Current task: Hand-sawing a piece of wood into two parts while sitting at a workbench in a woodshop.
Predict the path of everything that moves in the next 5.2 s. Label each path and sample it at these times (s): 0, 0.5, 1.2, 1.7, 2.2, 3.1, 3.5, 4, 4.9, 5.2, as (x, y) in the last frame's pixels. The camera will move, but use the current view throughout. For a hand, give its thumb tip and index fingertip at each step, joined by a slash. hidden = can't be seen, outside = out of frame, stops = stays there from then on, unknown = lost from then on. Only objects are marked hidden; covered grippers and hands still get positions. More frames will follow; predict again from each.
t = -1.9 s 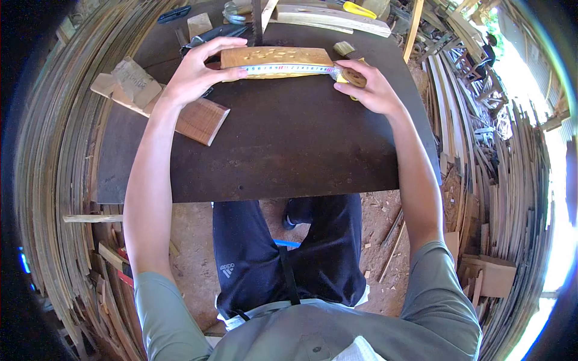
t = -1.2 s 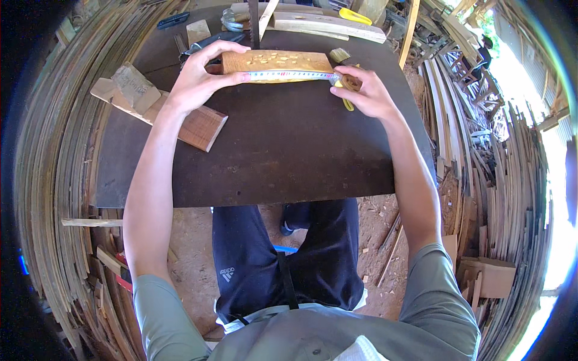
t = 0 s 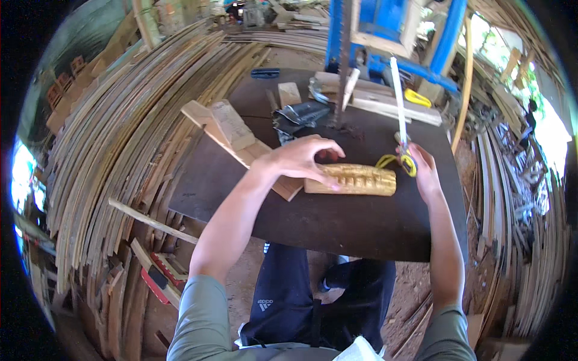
yellowish notched wood block: (350, 180) (348, 146) (324, 134) (324, 135) (316, 134) (318, 135) (333, 127) (358, 179) stops
yellow tape measure: (407, 162) (410, 164) (381, 175) (450, 145) (441, 157) (437, 154) (433, 155) (436, 164) stops
blue-grey cloth: (303, 116) (303, 116) (303, 116) (303, 116) (303, 116) (303, 116) (303, 116) (303, 116) (275, 90) (259, 93)
left hand: (334, 193)/(340, 156) (321, 138)/(318, 108) (301, 98)/(289, 89) (292, 95)/(285, 87) (283, 95)/(285, 90) (283, 96)/(287, 90) (301, 106)/(297, 89) (313, 182)/(315, 152) (258, 84)/(248, 81) (233, 87)/(238, 78)
right hand: (410, 146)/(400, 146) (401, 167)/(410, 145) (373, 179)/(369, 164) (438, 137)/(448, 132) (431, 156)/(440, 145) (427, 144)/(442, 142) (420, 146)/(433, 138) (374, 190)/(377, 158) (374, 175)/(378, 159) (378, 169)/(379, 158)

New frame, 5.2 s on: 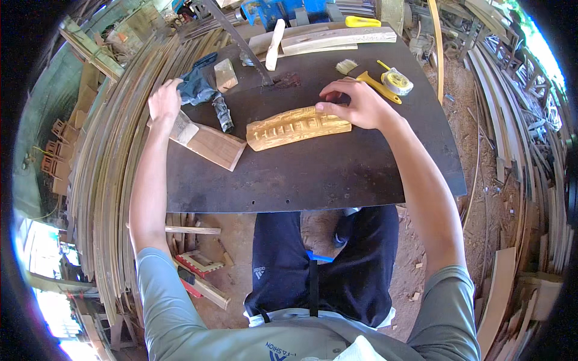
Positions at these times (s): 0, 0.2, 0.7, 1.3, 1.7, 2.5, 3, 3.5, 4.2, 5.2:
yellowish notched wood block: (299, 127) (295, 127) (295, 127) (295, 127) (303, 122) (299, 143) (297, 145) (296, 159) stops
blue-grey cloth: (196, 83) (181, 99) (175, 104) stops
narrow hand saw with dark handle: (219, 102) (219, 102) (208, 103) (276, 174) (451, 224) (374, 199) (368, 188) (375, 193) (374, 188) (372, 187)
left hand: (175, 89)/(177, 78) (172, 95)/(169, 85) (215, 103)/(205, 115) (293, 211)/(297, 200) (315, 137)/(300, 99) (328, 145)/(316, 124) (334, 144)/(315, 127) (337, 160)/(313, 137) (337, 160)/(312, 136) (342, 164)/(311, 138)
right hand: (318, 109)/(324, 97) (319, 103)/(323, 96) (325, 87)/(328, 83) (299, 193)/(284, 185) (435, 238)/(420, 242) (373, 219)/(379, 214) (365, 212)/(378, 217) (369, 219)/(381, 219) (367, 213)/(379, 216) (365, 211)/(378, 215)

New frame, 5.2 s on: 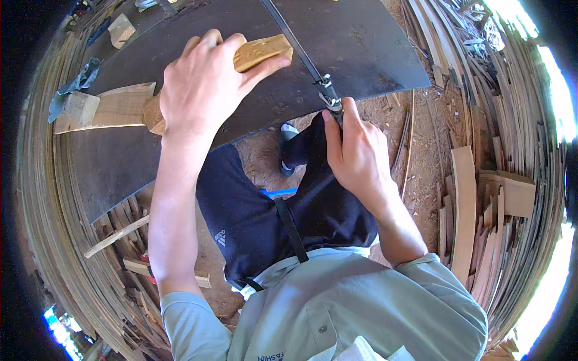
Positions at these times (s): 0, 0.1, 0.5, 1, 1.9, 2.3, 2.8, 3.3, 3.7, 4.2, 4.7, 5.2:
narrow hand saw with dark handle: (325, 86) (323, 86) (322, 81) (325, 81) (325, 87) (326, 88) (341, 120) (332, 112) (346, 129) (346, 119) (341, 98) (328, 78)
left hand: (281, 65)/(233, 48) (277, 64)/(232, 48) (278, 64)/(229, 48) (276, 61)/(232, 49) (274, 56)/(228, 48) (267, 59)/(226, 45) (283, 58)/(234, 46) (276, 58)/(233, 36) (280, 61)/(237, 39) (287, 65)/(243, 43) (276, 66)/(238, 50) (272, 66)/(239, 52)
right hand: (325, 116)/(340, 117) (322, 118)/(338, 119) (322, 112)/(337, 112) (324, 111)/(339, 114) (325, 120)/(338, 118) (324, 124)/(340, 122) (336, 144)/(349, 136) (331, 138)/(345, 133) (339, 151)/(352, 144) (338, 141)/(351, 130) (335, 129)/(348, 124) (325, 113)/(338, 113)

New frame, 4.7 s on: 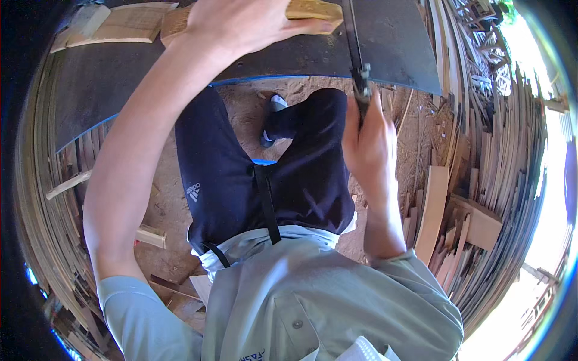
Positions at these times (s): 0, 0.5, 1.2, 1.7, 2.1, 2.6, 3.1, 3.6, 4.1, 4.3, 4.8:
yellowish notched wood block: (253, 16) (250, 17) (246, 16) (249, 19) (247, 20) (257, 18) (246, 18) (241, 40) stops
narrow hand saw with dark handle: (360, 76) (355, 53) (368, 91) (358, 61) (354, 66) (358, 88) (369, 107) (338, 61) (328, 72) (323, 72) (324, 68)
left hand: (311, 23)/outside (306, 22)/outside (314, 24)/outside (316, 26)/outside (313, 24)/outside (317, 26)/outside (319, 28)/outside (313, 40)/(266, 13) (306, 39)/(260, 15) (301, 38)/(257, 15) (300, 40)/(257, 15)
right hand: (347, 103)/(359, 103) (342, 84)/(352, 89) (359, 115)/(368, 119) (353, 87)/(362, 92) (348, 92)/(358, 99) (344, 107)/(355, 115) (374, 126)/(367, 139) (339, 89)/(355, 84) (325, 100)/(338, 98) (322, 100)/(333, 97) (320, 96)/(334, 101)

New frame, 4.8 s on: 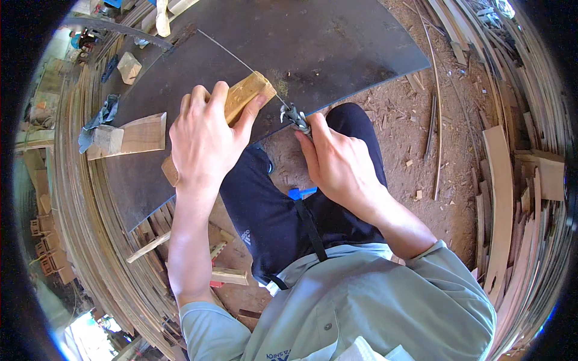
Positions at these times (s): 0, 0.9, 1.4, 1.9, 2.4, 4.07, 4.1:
narrow hand saw with dark handle: (291, 113) (297, 104) (297, 103) (306, 100) (308, 94) (306, 100) (307, 100)
left hand: (260, 100)/(221, 97) (267, 95)/(227, 89) (267, 96)/(227, 90) (275, 98)/(233, 95) (279, 89)/(239, 90) (272, 89)/(238, 92) (273, 90)/(238, 93)
right hand: (297, 139)/(314, 135) (301, 130)/(310, 123) (301, 130)/(309, 123) (306, 125)/(314, 118) (310, 115)/(321, 116) (309, 120)/(316, 121) (309, 121)/(316, 122)

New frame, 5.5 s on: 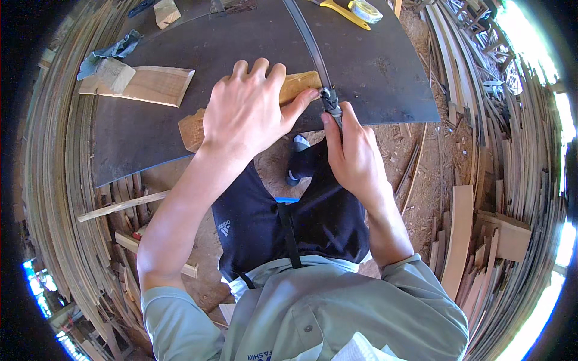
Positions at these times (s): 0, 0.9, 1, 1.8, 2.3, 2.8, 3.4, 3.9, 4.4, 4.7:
narrow hand saw with dark handle: (329, 97) (341, 153) (355, 180) (374, 126) (362, 138) (332, 131) (332, 121) (366, 155) (331, 115) (329, 113)
left hand: (307, 95)/(269, 80) (307, 93)/(269, 73) (307, 92)/(268, 74) (314, 88)/(316, 85) (295, 71)/(291, 68) (293, 97)/(272, 74) (297, 99)/(272, 74) stops
right hand: (324, 119)/(333, 117) (337, 173)/(346, 173) (346, 191)/(355, 190) (363, 143)/(360, 152) (355, 154)/(354, 164) (328, 154)/(337, 150) (324, 143)/(334, 144) (355, 176)/(362, 170) (325, 137)/(337, 138) (324, 137)/(334, 134)

